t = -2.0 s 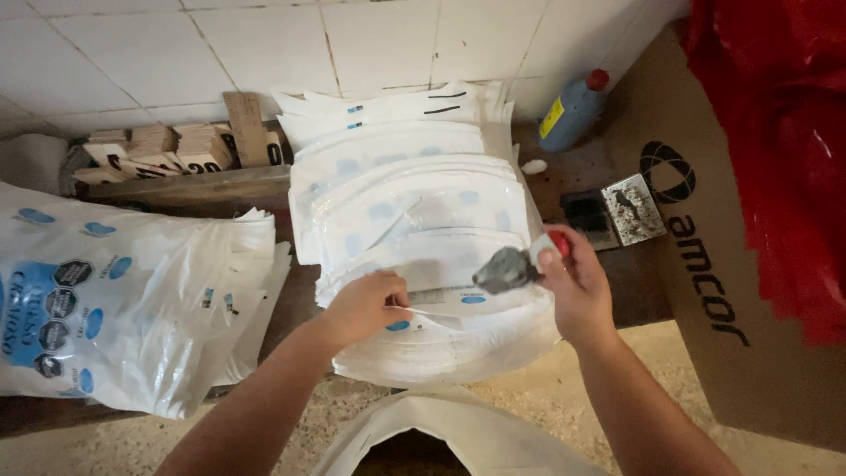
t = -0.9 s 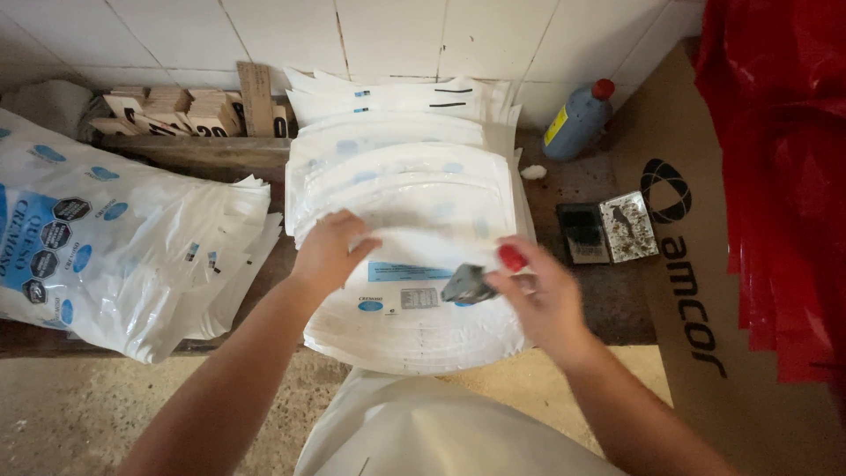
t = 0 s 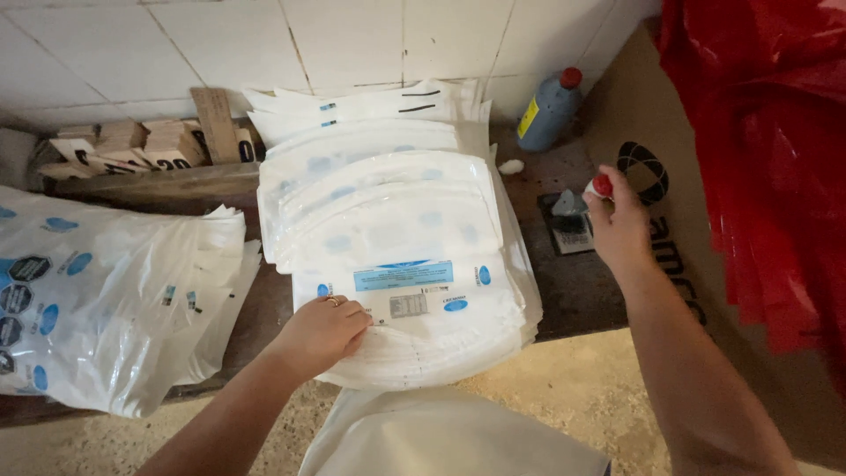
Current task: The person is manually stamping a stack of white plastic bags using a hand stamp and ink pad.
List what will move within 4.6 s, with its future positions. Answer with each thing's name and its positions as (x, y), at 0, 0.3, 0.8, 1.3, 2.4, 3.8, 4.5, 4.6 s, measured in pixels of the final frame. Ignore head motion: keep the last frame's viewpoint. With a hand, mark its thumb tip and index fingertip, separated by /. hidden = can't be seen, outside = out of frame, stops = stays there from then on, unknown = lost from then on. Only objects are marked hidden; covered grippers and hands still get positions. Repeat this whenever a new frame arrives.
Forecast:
hand stamp with red-tipped handle: (582, 197) (577, 194) (579, 182) (442, 275) (550, 273) (502, 237) (488, 281) (455, 286)
left hand: (361, 336)/(362, 330) (376, 327)/(362, 324) (357, 232)/(343, 198) (367, 351)/(372, 318) (367, 337)/(344, 322) (367, 334)/(354, 324) (380, 281)/(373, 274) (353, 238)/(346, 224)
right hand: (591, 196)/(608, 171) (580, 196)/(595, 171) (584, 181)/(600, 158) (441, 284)/(444, 252) (572, 280)/(585, 240) (523, 232)/(530, 200) (501, 291)/(511, 249) (460, 294)/(466, 256)

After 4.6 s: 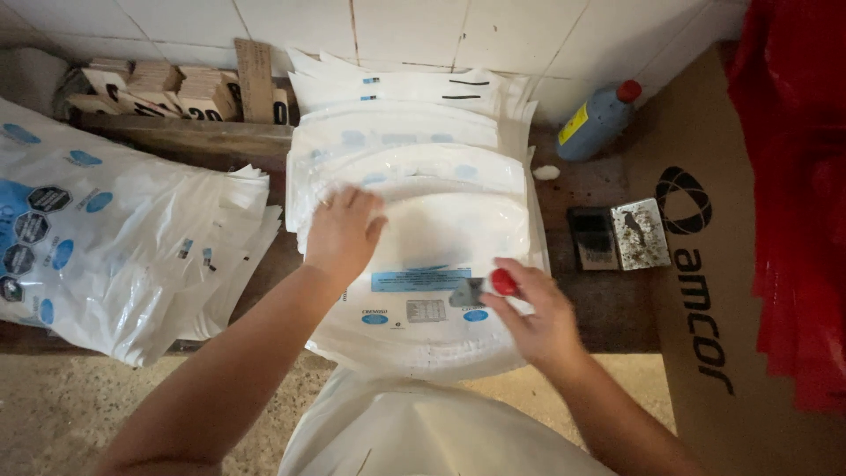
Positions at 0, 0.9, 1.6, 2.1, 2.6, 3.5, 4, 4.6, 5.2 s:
hand stamp with red-tipped handle: (482, 288) (481, 291) (623, 209) (614, 208) (528, 252) (572, 279) (453, 307) (542, 263) (466, 296)
left hand: (382, 222)/(377, 206) (366, 219)/(361, 218) (372, 314)/(374, 310) (358, 221)/(352, 218) (380, 216)/(362, 174) (391, 318)/(387, 316) (397, 316)/(412, 272) (377, 322)/(358, 307) (367, 211)/(364, 187)
right hand: (486, 297)/(500, 260) (479, 302)/(492, 268) (636, 211)/(658, 185) (621, 207)/(641, 184) (527, 253)/(543, 220) (600, 281)/(616, 247) (453, 312)/(463, 283) (570, 264)/(583, 229) (465, 308)/(473, 275)

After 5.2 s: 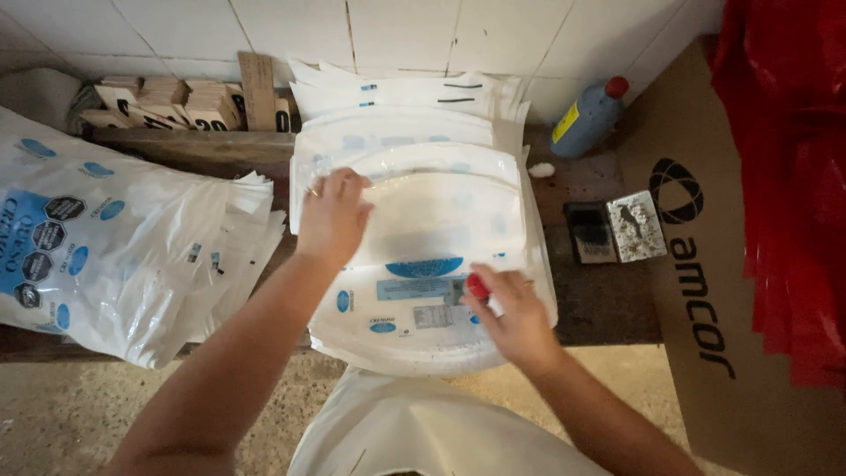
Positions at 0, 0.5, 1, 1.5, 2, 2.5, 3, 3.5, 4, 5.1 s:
hand stamp with red-tipped handle: (467, 288) (533, 225) (606, 207) (607, 193) (462, 287) (536, 266) (552, 289) (462, 300) (504, 355) (611, 209)
left hand: (368, 211)/(365, 187) (383, 318)/(388, 314) (386, 279)/(378, 289) (381, 228)/(369, 193) (379, 368)/(395, 327) (380, 303)/(375, 298) (390, 309)/(361, 310) (373, 236)/(378, 205) (387, 341)/(397, 321) (406, 296)/(416, 258)
right hand: (466, 299)/(473, 267) (547, 227)/(561, 198) (613, 209)/(629, 185) (617, 189)/(637, 168) (462, 297)/(469, 265) (563, 265)/(574, 227) (573, 295)/(590, 255) (461, 308)/(469, 279) (548, 307)/(539, 260) (618, 210)/(637, 184)

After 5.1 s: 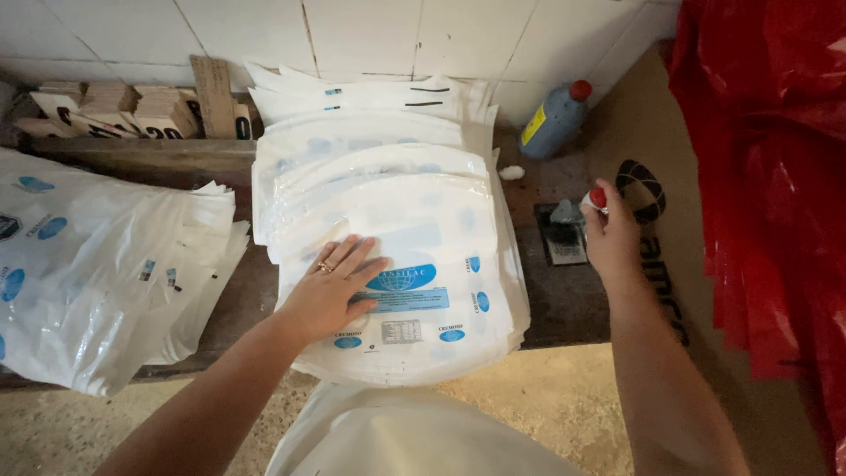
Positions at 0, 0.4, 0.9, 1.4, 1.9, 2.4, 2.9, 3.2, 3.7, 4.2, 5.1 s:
hand stamp with red-tipped handle: (578, 208) (572, 205) (566, 199) (428, 296) (507, 290) (421, 311) (529, 281) (558, 303) (538, 299) (425, 293) (568, 203)
left hand: (376, 303)/(385, 263) (379, 287)/(386, 241) (381, 279)/(384, 229) (372, 349)/(386, 297) (342, 315)/(343, 315) (359, 355)/(380, 310) (343, 370)/(356, 348) (344, 343)/(345, 343) (329, 219)/(328, 196) (346, 374)/(363, 340) (324, 227)/(312, 236)
right hand: (585, 208)/(602, 181) (576, 206)/(592, 183) (582, 195)/(601, 171) (428, 304)/(435, 271) (529, 288)/(538, 250) (419, 320)/(428, 289) (552, 284)/(565, 250) (585, 304)/(597, 275) (562, 305)/(574, 273) (426, 297)/(432, 264) (574, 205)/(589, 179)

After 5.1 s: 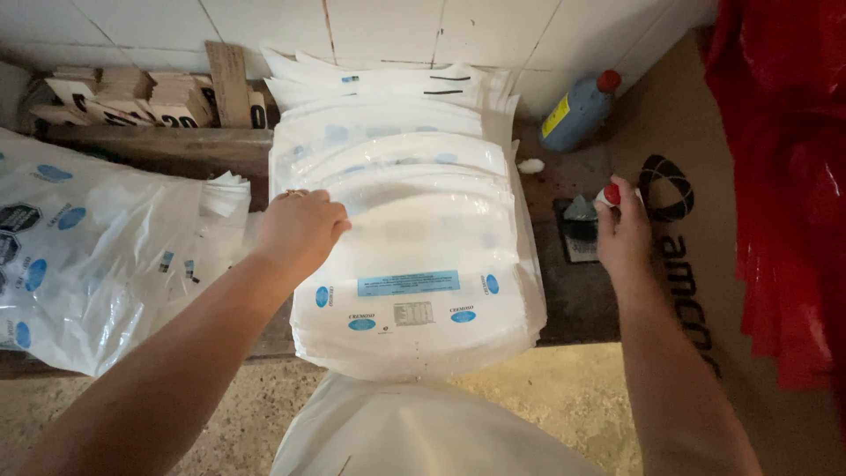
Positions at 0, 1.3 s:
hand stamp with red-tipped handle: (592, 204) (515, 277)
left hand: (342, 223)/(330, 231) (365, 321)/(330, 308)
right hand: (598, 205)/(615, 179) (540, 283)/(547, 245)

